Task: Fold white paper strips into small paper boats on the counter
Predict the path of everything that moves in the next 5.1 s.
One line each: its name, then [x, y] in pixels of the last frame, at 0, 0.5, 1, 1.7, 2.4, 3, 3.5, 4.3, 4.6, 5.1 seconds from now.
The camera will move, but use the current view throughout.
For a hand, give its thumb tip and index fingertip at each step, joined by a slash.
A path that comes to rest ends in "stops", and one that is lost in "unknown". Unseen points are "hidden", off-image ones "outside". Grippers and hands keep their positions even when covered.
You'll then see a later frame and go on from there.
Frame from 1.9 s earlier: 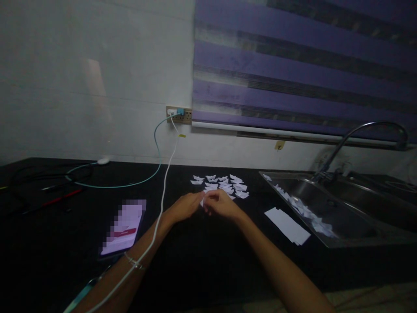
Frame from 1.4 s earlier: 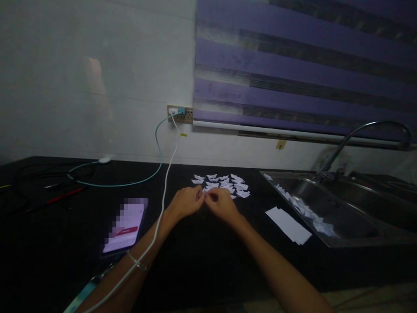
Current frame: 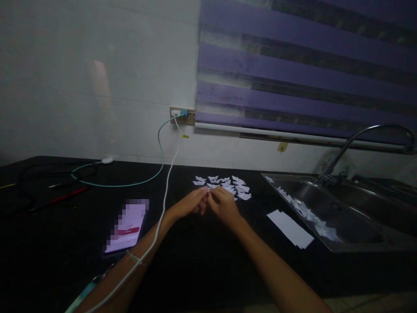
small white paper boat: [207, 191] [205, 193] [206, 195] [200, 184] [204, 190] [202, 192] [204, 187] [208, 190] [206, 194] [207, 188]
left hand: [208, 189]/[209, 200] [208, 194]/[204, 207] [207, 192]/[202, 203] [199, 179]/[201, 192] [202, 180]/[203, 198] [198, 180]/[204, 200] [201, 183]/[207, 197] [209, 191]/[212, 203] [206, 189]/[206, 210] [207, 190]/[207, 204]
right hand: [209, 195]/[205, 195] [208, 193]/[207, 199] [208, 193]/[207, 192] [220, 183]/[217, 185] [210, 194]/[207, 195] [206, 197]/[203, 199] [208, 192]/[205, 192] [205, 193]/[207, 199] [206, 192]/[207, 196] [206, 191]/[205, 195]

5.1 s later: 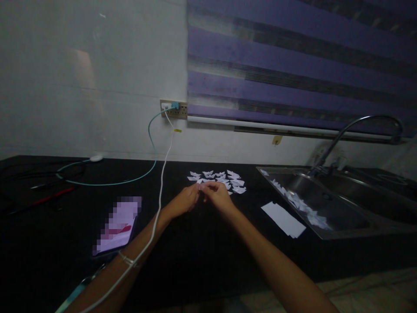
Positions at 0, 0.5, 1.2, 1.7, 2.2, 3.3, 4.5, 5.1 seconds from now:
small white paper boat: [200, 183] [198, 183] [202, 184] [197, 170] [185, 177] [192, 183] stops
white paper strip: [283, 219] [283, 219] [283, 219] [283, 219] hidden [277, 216] [201, 192] [198, 189]
left hand: [201, 185]/[201, 199] [201, 186]/[205, 196] [205, 189]/[203, 200] [209, 206]/[198, 212] [207, 206]/[198, 211] [208, 204]/[198, 210] [204, 184]/[207, 187] [201, 183]/[200, 191]
right hand: [200, 186]/[199, 190] [199, 186]/[197, 189] [203, 185]/[203, 189] [201, 171]/[200, 173] [192, 180]/[195, 182] [281, 220]/[278, 218] [202, 188]/[203, 178] [202, 188]/[205, 195]

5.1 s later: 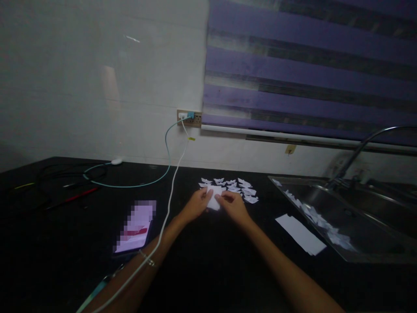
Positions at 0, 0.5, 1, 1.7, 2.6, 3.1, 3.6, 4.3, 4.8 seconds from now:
white paper strip: [214, 197] [215, 199] [214, 201] [217, 197] [218, 201] [220, 206] [219, 201] stops
left hand: [215, 191]/[213, 199] [215, 194]/[209, 208] [211, 189]/[209, 206] [210, 192]/[211, 192] [216, 199]/[213, 208] [217, 202]/[213, 212] [216, 199]/[209, 210] [218, 200]/[216, 209] [216, 195]/[215, 207]
right hand: [215, 196]/[218, 203] [215, 198]/[219, 196] [215, 200]/[222, 210] [222, 196]/[220, 194] [218, 199]/[220, 198] [218, 201]/[220, 205] [215, 212]/[215, 191] [220, 200]/[217, 200] [221, 194]/[218, 194]

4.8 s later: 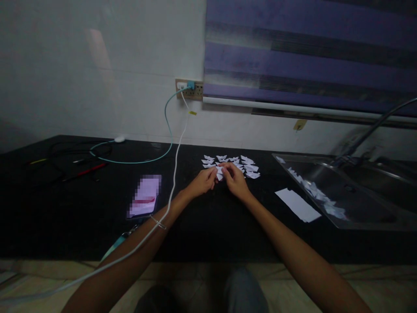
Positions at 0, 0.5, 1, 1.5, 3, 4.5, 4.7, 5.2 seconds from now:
right hand: [223, 168]/[220, 169] [223, 169]/[222, 171] [220, 173]/[223, 167] [219, 175]/[218, 170] [218, 176]/[213, 172] [215, 174]/[215, 172] stops

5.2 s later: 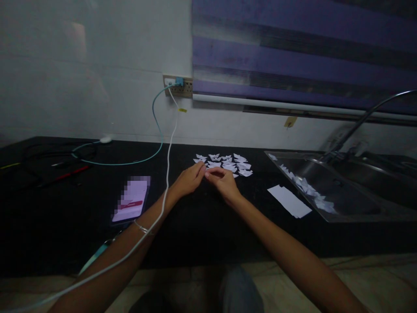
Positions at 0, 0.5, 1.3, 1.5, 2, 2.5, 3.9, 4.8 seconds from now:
white paper strip: [206, 171] [210, 181] [207, 167] [205, 166] [207, 164] stops
left hand: [205, 168]/[204, 174] [212, 175]/[207, 184] [209, 169]/[205, 181] [208, 168]/[206, 179] [204, 162]/[204, 175] [208, 167]/[208, 170] [208, 164]/[207, 173] [208, 166]/[207, 176]
right hand: [204, 174]/[206, 173] [210, 173]/[216, 166] [210, 174]/[208, 164] [211, 173]/[205, 167] [208, 175]/[204, 165] [207, 171]/[208, 173] [214, 165]/[215, 167] [214, 166]/[218, 164]

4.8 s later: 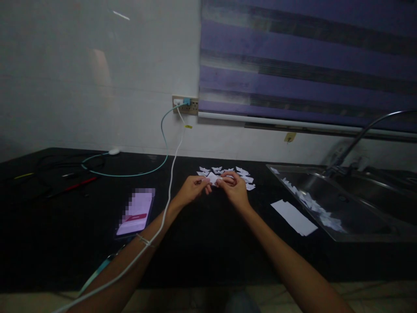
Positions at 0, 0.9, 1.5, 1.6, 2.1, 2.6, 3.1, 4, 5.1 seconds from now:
white paper strip: [214, 179] [210, 182] [209, 185] [208, 185] [210, 184] [208, 187] [215, 178] [213, 183] [213, 185]
left hand: [212, 180]/[211, 190] [213, 184]/[211, 190] [215, 188]/[213, 194] [215, 187]/[214, 191] [213, 186]/[207, 198] [215, 191]/[206, 202] [210, 174]/[213, 180] [210, 176]/[211, 183] [215, 181]/[214, 182]
right hand: [217, 180]/[222, 177] [218, 186]/[213, 183] [218, 186]/[214, 187] [217, 184]/[215, 186] [217, 185]/[219, 183] [215, 191]/[215, 193] [221, 181]/[219, 184] [217, 181]/[214, 182] [218, 183]/[214, 183]

